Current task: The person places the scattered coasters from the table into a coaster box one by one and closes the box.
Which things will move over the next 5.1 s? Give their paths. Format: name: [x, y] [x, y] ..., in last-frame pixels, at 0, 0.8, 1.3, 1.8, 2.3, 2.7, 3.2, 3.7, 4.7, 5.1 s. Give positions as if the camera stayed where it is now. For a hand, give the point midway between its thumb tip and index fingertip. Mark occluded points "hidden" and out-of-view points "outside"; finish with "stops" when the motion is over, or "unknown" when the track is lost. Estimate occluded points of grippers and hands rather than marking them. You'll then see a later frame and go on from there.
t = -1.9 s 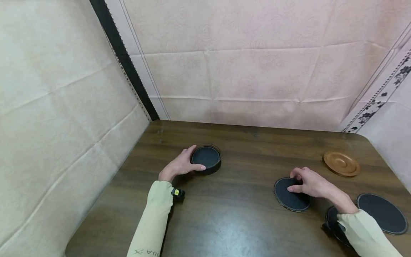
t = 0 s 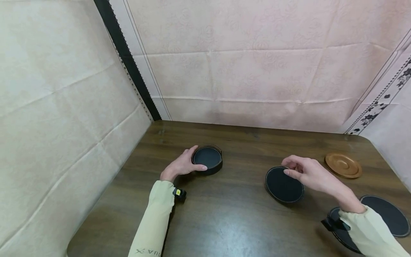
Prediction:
round black coaster: [284, 184] [258, 166] [244, 158] [227, 153] [219, 152] [214, 152] [209, 154] stops
right hand: [281, 169] [266, 157] [253, 151] [237, 148] [228, 148] [223, 148] [217, 150] [216, 152] [235, 158] [247, 165]

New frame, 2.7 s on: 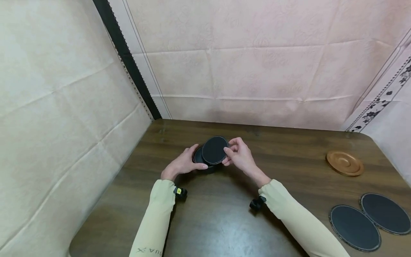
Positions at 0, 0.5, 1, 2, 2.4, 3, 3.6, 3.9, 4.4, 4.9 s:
round black coaster: [215, 151] [209, 153] stops
right hand: [224, 147] [217, 149] [217, 150] [236, 157] [248, 164] [270, 169] [298, 181] [311, 189] [326, 200] [338, 209]

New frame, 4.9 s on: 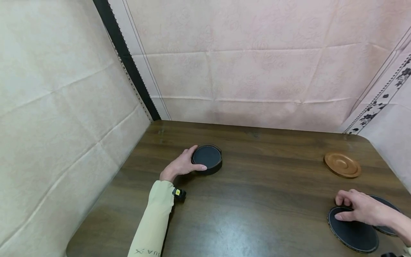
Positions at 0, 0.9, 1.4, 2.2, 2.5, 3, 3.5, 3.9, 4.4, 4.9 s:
round black coaster: [353, 229] [354, 229] [355, 228] [331, 212] [313, 201] [290, 189] [269, 175] [257, 168] [243, 157] [231, 153]
right hand: [335, 210] [343, 210] [341, 206] [324, 195] [311, 188] [293, 179] [278, 170] [267, 164] [255, 156] [242, 151]

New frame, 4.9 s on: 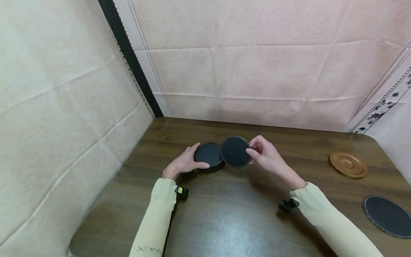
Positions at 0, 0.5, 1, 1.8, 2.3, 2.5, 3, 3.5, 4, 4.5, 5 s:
round black coaster: [236, 152] [225, 149] [219, 149] [210, 153] stops
right hand: [246, 150] [235, 146] [228, 145] [220, 152] [223, 151] [229, 151] [247, 157] [264, 166] [293, 173] [322, 180] [353, 189]

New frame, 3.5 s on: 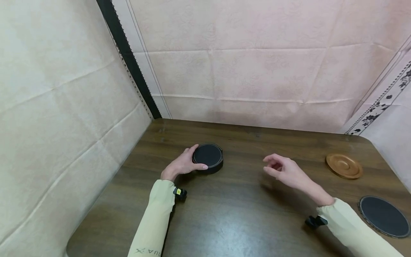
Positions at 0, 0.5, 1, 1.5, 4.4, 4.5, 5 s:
round black coaster: [384, 216] [384, 216] [384, 216] [384, 216] [369, 207] [364, 203] [339, 192]
right hand: [262, 167] [290, 174] [319, 181] [348, 189] [363, 190] [361, 190] [340, 181]

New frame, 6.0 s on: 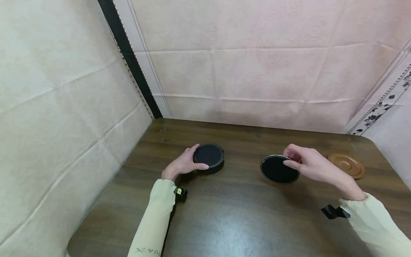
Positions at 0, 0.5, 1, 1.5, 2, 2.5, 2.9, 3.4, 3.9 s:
round black coaster: [280, 169] [251, 161] [231, 153] [220, 151] [214, 151] [210, 153] stops
right hand: [283, 161] [255, 153] [237, 146] [228, 144] [221, 146] [219, 148] [217, 150] [218, 151] [227, 153]

